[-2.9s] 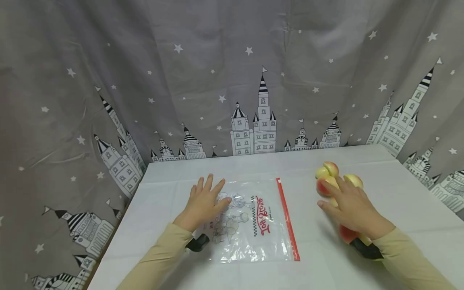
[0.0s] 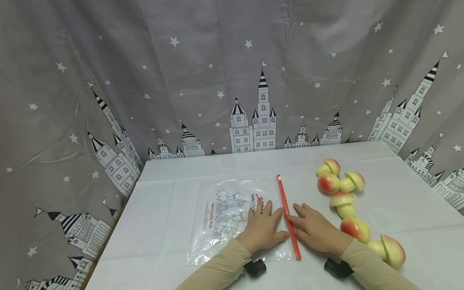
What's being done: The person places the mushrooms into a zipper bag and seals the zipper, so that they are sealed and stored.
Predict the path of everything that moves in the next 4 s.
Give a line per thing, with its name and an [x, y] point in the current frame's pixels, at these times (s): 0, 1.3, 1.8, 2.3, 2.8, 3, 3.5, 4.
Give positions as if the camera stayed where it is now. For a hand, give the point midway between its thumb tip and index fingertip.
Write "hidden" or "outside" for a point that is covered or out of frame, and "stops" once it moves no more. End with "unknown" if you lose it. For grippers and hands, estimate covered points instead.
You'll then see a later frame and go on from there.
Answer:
left hand: [276, 220] [277, 216] [274, 217] [269, 215] [269, 215] [268, 216] [263, 214] [262, 210]

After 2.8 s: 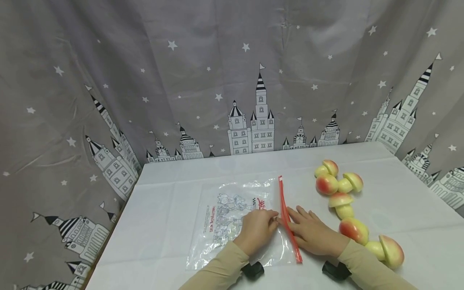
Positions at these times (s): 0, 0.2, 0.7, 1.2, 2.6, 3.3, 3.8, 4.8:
left hand: [268, 216] [267, 218] [262, 215] [261, 211] stops
right hand: [274, 229] [275, 227] [274, 229] [278, 226] [315, 188] [324, 195] [325, 198] [327, 200]

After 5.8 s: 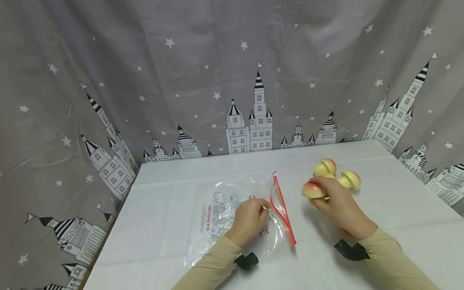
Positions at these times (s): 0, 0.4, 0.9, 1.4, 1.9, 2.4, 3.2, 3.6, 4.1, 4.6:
yellow toy mushroom with red cap: [315, 194] [291, 197] [282, 200] [279, 203] [277, 204] [275, 207] [268, 210] [265, 210] hidden hidden
right hand: [302, 189] [280, 193] [271, 195] [268, 199] [267, 198] [264, 201] [256, 200] [256, 206] stops

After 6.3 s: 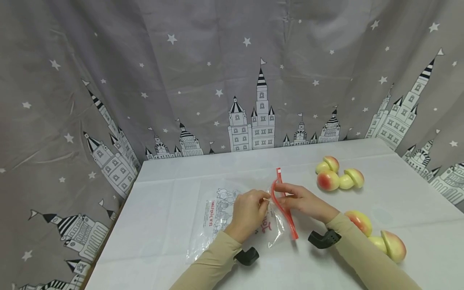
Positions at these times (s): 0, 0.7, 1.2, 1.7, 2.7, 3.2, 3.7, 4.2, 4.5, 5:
yellow toy mushroom with red cap: [358, 222] [358, 222] [358, 222] [357, 223] [356, 224] [349, 215] [320, 203] [296, 201] [288, 202] [279, 204]
right hand: [269, 193] [330, 183] [340, 207] [337, 217] [336, 220] [330, 211] [305, 201] [281, 200] [273, 200] [266, 201]

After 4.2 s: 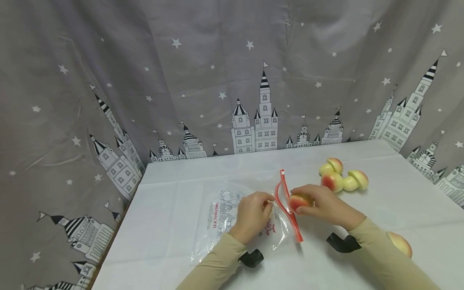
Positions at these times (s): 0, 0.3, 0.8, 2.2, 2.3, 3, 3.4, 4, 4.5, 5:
yellow toy mushroom with red cap: [301, 202] [292, 203] [283, 206] [278, 211] [277, 210] hidden hidden hidden hidden hidden
right hand: [285, 201] [277, 201] [270, 203] [265, 209] [265, 209] [260, 207] [258, 205] [255, 207] [280, 200] [344, 201]

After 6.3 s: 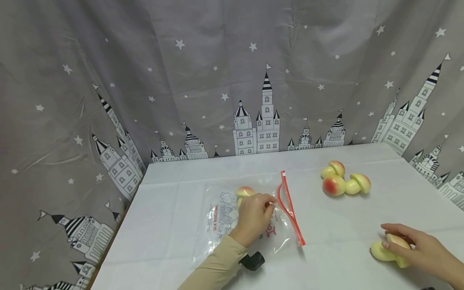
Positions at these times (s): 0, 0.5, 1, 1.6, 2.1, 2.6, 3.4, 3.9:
yellow toy mushroom with red cap: [392, 251] [391, 250] [386, 241] [358, 216] [328, 200] [307, 198] [287, 202] [281, 208]
right hand: [372, 232] [371, 235] [366, 228] [338, 207] [311, 194] [291, 191] [272, 200] [269, 205]

